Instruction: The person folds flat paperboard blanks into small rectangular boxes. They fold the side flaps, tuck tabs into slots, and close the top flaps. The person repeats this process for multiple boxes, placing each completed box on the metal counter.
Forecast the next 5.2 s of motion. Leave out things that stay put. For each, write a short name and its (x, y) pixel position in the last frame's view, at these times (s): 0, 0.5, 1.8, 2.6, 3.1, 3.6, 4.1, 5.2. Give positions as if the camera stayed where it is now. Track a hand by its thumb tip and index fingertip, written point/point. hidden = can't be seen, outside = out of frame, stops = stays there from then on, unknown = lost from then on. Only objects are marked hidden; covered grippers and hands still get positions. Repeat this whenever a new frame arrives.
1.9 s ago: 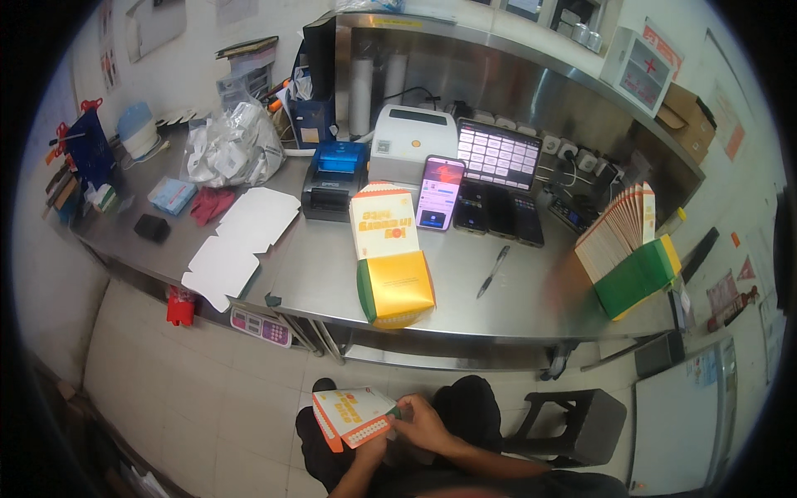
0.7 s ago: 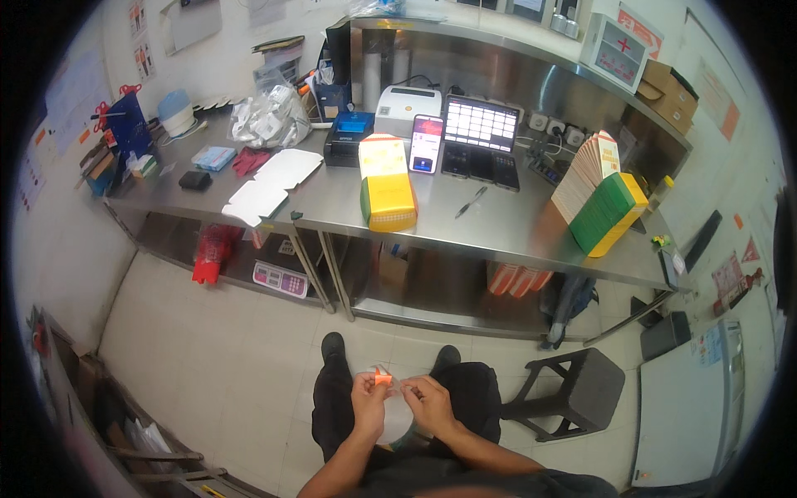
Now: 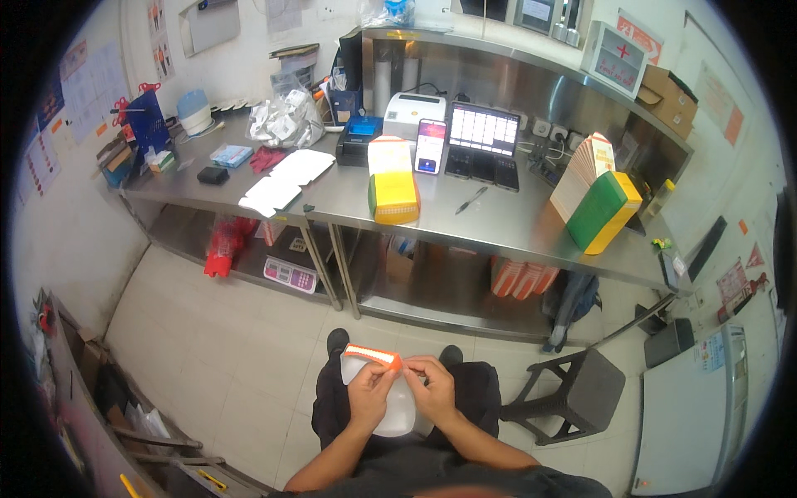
yellow and white paperboard box: (384, 392) (383, 391) (381, 404) (384, 403) (381, 398) (380, 371) (385, 333) (387, 376)
left hand: (392, 372)/(393, 369) (387, 376)/(388, 371) (391, 388)/(389, 375) (389, 386)/(391, 375) (387, 382)/(387, 373) (384, 361)/(384, 355) (388, 324)/(388, 318) (387, 370)/(385, 361)
right hand: (405, 372)/(405, 365) (401, 379)/(400, 370) (401, 390)/(399, 383) (401, 392)/(399, 384) (401, 383)/(399, 379) (397, 360)/(396, 354) (404, 327)/(400, 320) (396, 369)/(403, 353)

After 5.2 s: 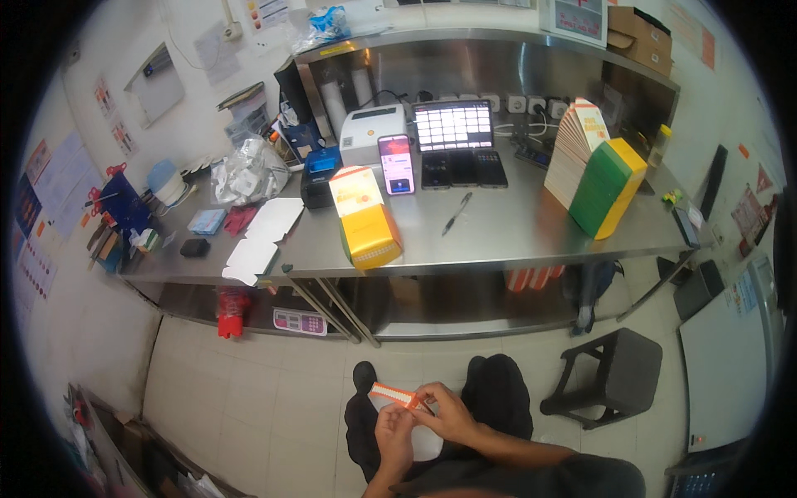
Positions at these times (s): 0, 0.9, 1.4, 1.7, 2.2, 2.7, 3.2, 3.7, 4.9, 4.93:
yellow and white paperboard box: (408, 420) (418, 389) (421, 395) (424, 397) (411, 396) (423, 407) (431, 368) (438, 359) (449, 380) (449, 379)
left hand: (407, 413)/(403, 404) (412, 423)/(415, 420) (417, 434)/(420, 431) (419, 436)/(426, 429) (445, 430)/(445, 419) (408, 400)/(410, 393) (414, 358)/(415, 344) (417, 322)/(423, 315) (430, 335)/(439, 335) (430, 336)/(439, 335)
right hand: (415, 412)/(420, 395) (470, 378)/(461, 384) (452, 389)/(447, 400) (450, 400)/(453, 400) (439, 399)/(441, 397) (421, 421)/(422, 388) (450, 358)/(450, 342) (460, 315)/(443, 313) (453, 333)/(450, 344) (453, 333)/(451, 344)

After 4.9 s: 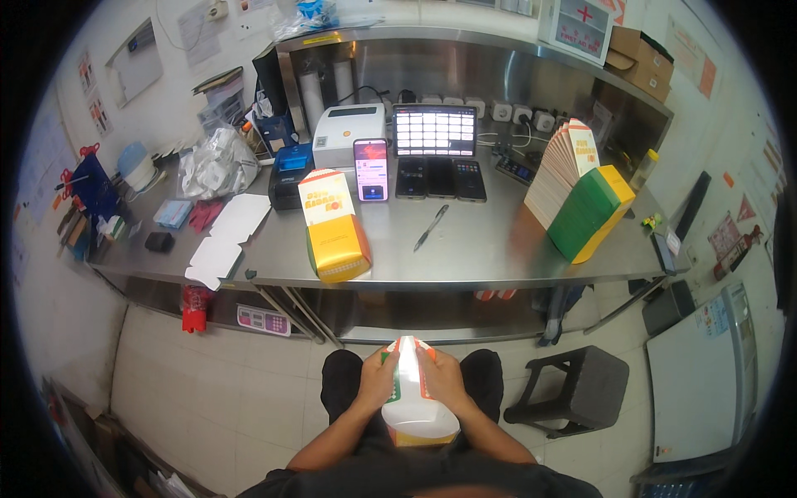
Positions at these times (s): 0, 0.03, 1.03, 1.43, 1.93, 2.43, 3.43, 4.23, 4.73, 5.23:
yellow and white paperboard box: (415, 396) (415, 396) (411, 389) (410, 391) (411, 389) (412, 396) (413, 419) (395, 380) (378, 386) (393, 370)
left hand: (396, 351)/(405, 350) (396, 351)/(406, 350) (398, 357)/(403, 346) (402, 376)/(407, 350) (403, 378)/(410, 366) (402, 385)/(406, 377) (396, 402)/(401, 398) (396, 374)/(383, 362) (374, 381)/(383, 385) (387, 386)/(383, 369)
right hand: (420, 350)/(417, 359) (420, 350)/(417, 359) (417, 361)/(413, 368) (419, 362)/(414, 372) (424, 361)/(420, 369) (420, 369)/(420, 376) (416, 404)/(419, 408) (403, 369)/(407, 374) (395, 387)/(389, 368) (403, 374)/(397, 363)

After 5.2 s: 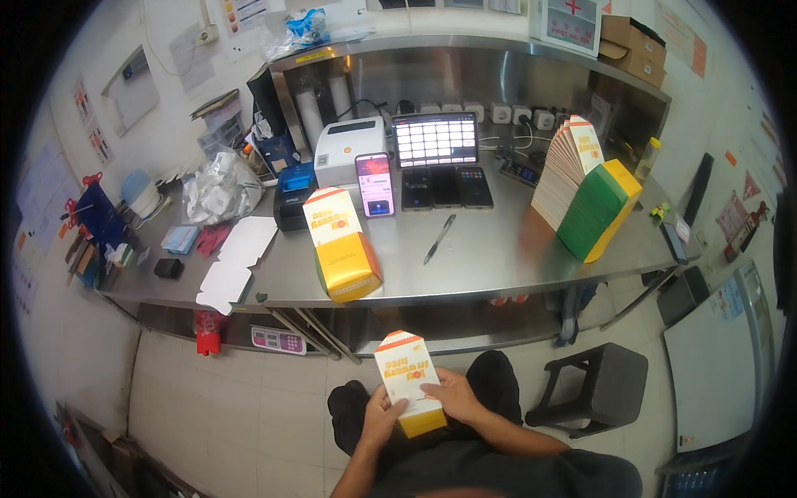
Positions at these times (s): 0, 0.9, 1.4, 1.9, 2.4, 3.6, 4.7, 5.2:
yellow and white paperboard box: (411, 383) (429, 373) (366, 296) (340, 243) stops
flat printed paperboard box blank: (235, 261) (235, 261) (235, 261) (235, 261) (235, 261) (235, 261) (239, 253) (165, 241)
left hand: (406, 400)/(401, 384) (423, 396)/(412, 375) (354, 333)/(332, 299) (320, 254)/(312, 245) (323, 249)/(320, 250) (322, 250)/(330, 253) (232, 288)/(225, 283) (178, 293)/(175, 295)
right hand: (421, 387)/(414, 377) (437, 376)/(443, 355) (392, 329)/(398, 276) (342, 245)/(358, 231) (345, 240)/(357, 233) (368, 237)/(377, 230) (382, 247)/(381, 248) (381, 249)/(381, 250)

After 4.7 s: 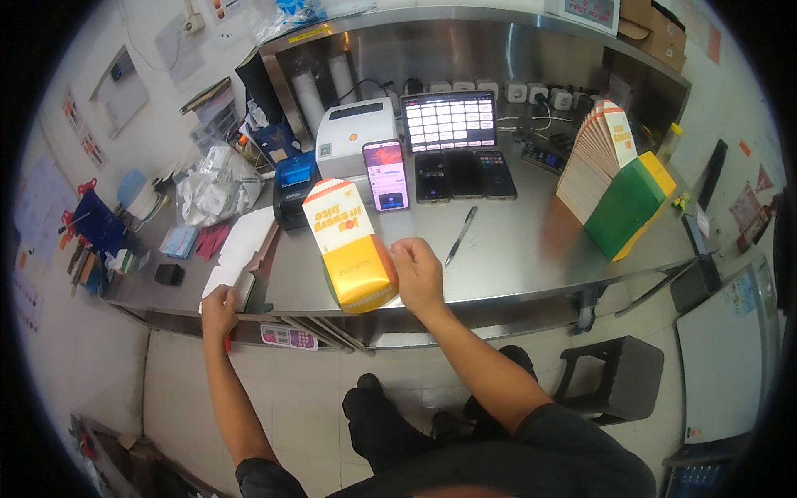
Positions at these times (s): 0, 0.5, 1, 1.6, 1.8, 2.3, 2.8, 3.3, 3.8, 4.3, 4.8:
flat printed paperboard box blank: (240, 255) (158, 253) (282, 309) (309, 320) (319, 378) (344, 394) (360, 385) (362, 367) (351, 360) (349, 371) (356, 362)
left hand: (235, 294)/(228, 289) (178, 308)/(175, 309) (364, 393)/(339, 376) (392, 406)/(385, 404) (385, 401)/(380, 400) (393, 422)/(390, 420) (405, 411)/(402, 409) (403, 398)/(404, 397) (401, 391)/(397, 388) (397, 397)/(395, 394) (402, 398)/(400, 394)
right hand: (397, 248)/(397, 248) (397, 250)/(396, 250) (383, 391)/(373, 357) (409, 392)/(396, 383) (405, 401)/(391, 386) (405, 427)/(393, 407) (409, 403)/(409, 398) (413, 390)/(412, 387) (410, 385)/(407, 382) (411, 396)/(408, 393) (415, 403)/(416, 398)

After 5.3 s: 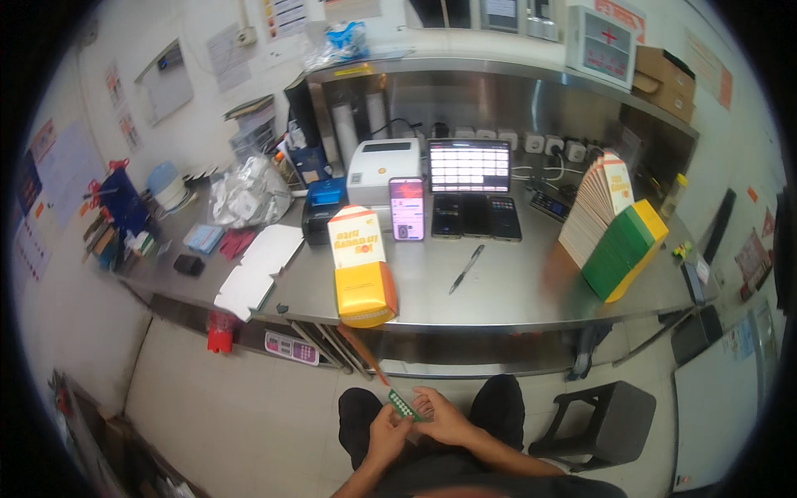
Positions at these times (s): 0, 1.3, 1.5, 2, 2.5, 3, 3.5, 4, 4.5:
flat printed paperboard box blank: (384, 380) (390, 426) (401, 419) (400, 422) (407, 419) (407, 422) (410, 419) (399, 423) (396, 415)
left hand: (411, 419)/(408, 414) (417, 406)/(414, 408) (417, 406)/(416, 402) (419, 416)/(419, 412) (418, 415)/(418, 410) (415, 412)/(417, 406) (423, 411)/(416, 393) (403, 400)/(404, 385) (395, 388)/(391, 387)
right hand: (413, 422)/(415, 392) (434, 403)/(431, 398) (424, 408)/(423, 402) (426, 410)/(425, 408) (425, 410)/(422, 408) (425, 413)/(425, 410) (424, 413)/(419, 388) (412, 404)/(400, 385) (409, 389)/(408, 379)

